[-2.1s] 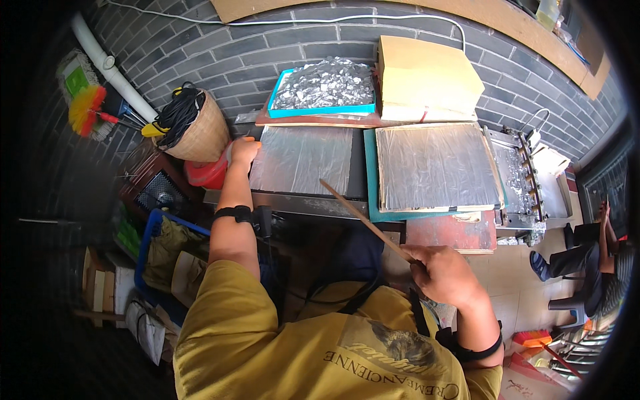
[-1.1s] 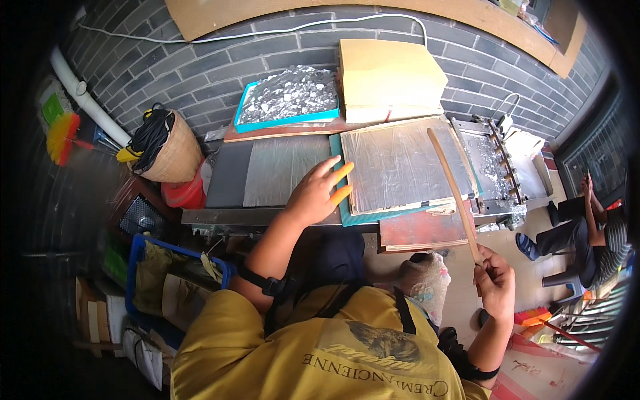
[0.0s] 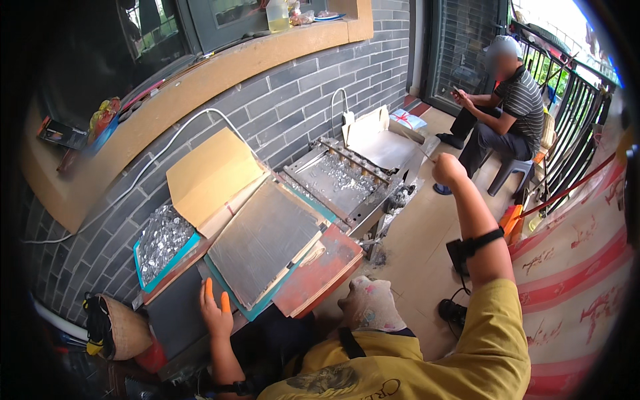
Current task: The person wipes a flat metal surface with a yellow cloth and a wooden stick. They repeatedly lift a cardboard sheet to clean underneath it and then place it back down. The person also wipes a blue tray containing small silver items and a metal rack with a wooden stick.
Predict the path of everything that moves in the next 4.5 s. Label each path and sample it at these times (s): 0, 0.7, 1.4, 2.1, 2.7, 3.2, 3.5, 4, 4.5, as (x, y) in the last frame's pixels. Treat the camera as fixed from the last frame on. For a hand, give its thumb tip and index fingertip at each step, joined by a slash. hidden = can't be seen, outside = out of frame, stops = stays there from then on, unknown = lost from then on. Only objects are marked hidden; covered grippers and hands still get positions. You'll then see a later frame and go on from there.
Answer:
long flat wooden stick: (412, 145) (403, 153) (398, 141) (414, 143) (404, 138) (406, 138) (411, 146) (415, 148) (345, 212)
right hand: (436, 168)/(435, 167) (437, 148)/(436, 150) (434, 126)/(434, 124) (432, 107)/(430, 105) (404, 107)/(404, 103) (418, 106)/(418, 105) (434, 118)/(434, 113) (446, 133)/(446, 134) (397, 257)/(391, 253)

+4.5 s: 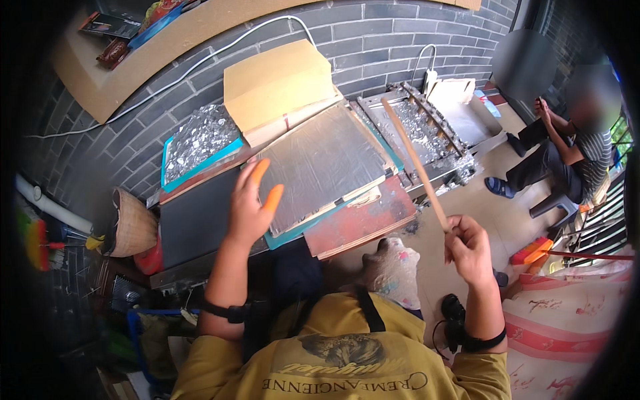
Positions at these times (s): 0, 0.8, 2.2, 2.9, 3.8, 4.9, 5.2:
long flat wooden stick: (416, 166) (413, 209) (409, 210) (382, 183) (384, 184) stops
yellow paper sheet: (277, 84) (277, 84) (277, 84) (277, 84) (293, 67) (315, 163) (317, 160)
left hand: (279, 188)/(266, 163) (368, 198)/(359, 167) (327, 140)/(299, 109) (324, 122)/(320, 106) (266, 90)/(266, 78) (315, 202)/(315, 185) (324, 189)/(320, 172)
right hand: (450, 235)/(446, 229) (449, 279)/(448, 265) (451, 271)/(444, 262) (407, 220)/(399, 216) (407, 223)/(398, 217) (412, 227)/(404, 219) (411, 226)/(404, 219)

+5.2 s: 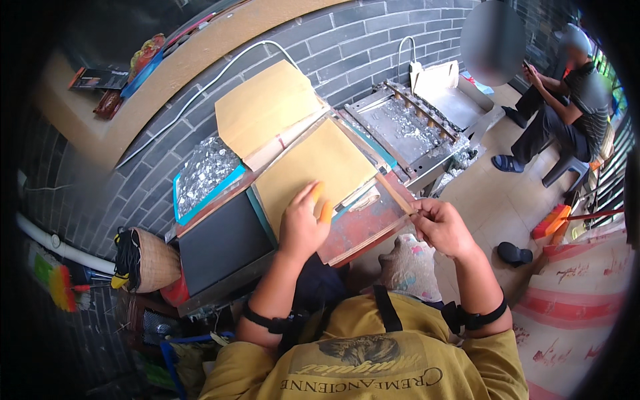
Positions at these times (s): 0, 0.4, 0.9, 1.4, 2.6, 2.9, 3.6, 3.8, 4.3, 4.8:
long flat wooden stick: (384, 181) (369, 205) (404, 202) (436, 214) (422, 212) (400, 200) (352, 200) (359, 228) (383, 205) (358, 215)
silver foil sheet: hidden hidden hidden hidden hidden (337, 163) (312, 161) (307, 167) (263, 193) (230, 221)
yellow paper sheet: (313, 172) (299, 174) (309, 178) (313, 176) (306, 181) (293, 178) (302, 197) (302, 209) (292, 230) hidden
left hand: (325, 198)/(319, 183) (320, 144)/(322, 144) (318, 164)/(315, 153) (365, 195)/(352, 164) (357, 172)/(341, 141) (334, 165)/(314, 136) (308, 149)/(312, 148) (298, 157)/(298, 154) (229, 181)/(233, 170) (186, 226)/(186, 219)
right hand: (414, 219)/(407, 213) (416, 247)/(407, 239) (460, 254)/(453, 244) (490, 274)/(484, 263) (485, 270)/(476, 259) (454, 250)/(444, 241) (412, 255)/(406, 241) (432, 268)/(420, 256) (440, 254)/(432, 245) (420, 254)/(408, 249)

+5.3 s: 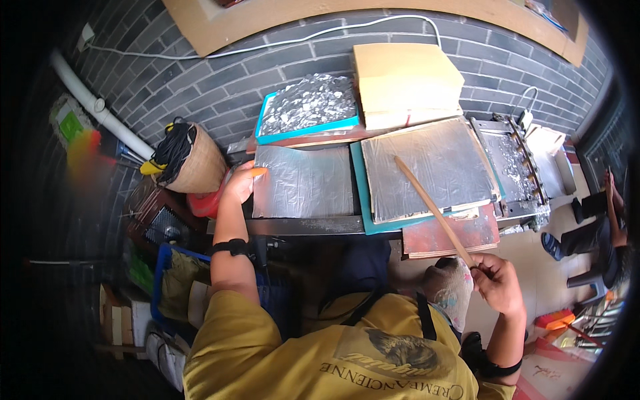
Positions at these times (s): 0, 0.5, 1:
long flat wooden stick: (434, 211) (396, 212) (338, 231)
left hand: (263, 167)/(267, 162) (262, 168)/(263, 165) (256, 197)/(257, 192)
right hand: (473, 273)/(468, 263) (444, 263)/(437, 253) (394, 263)/(386, 251)

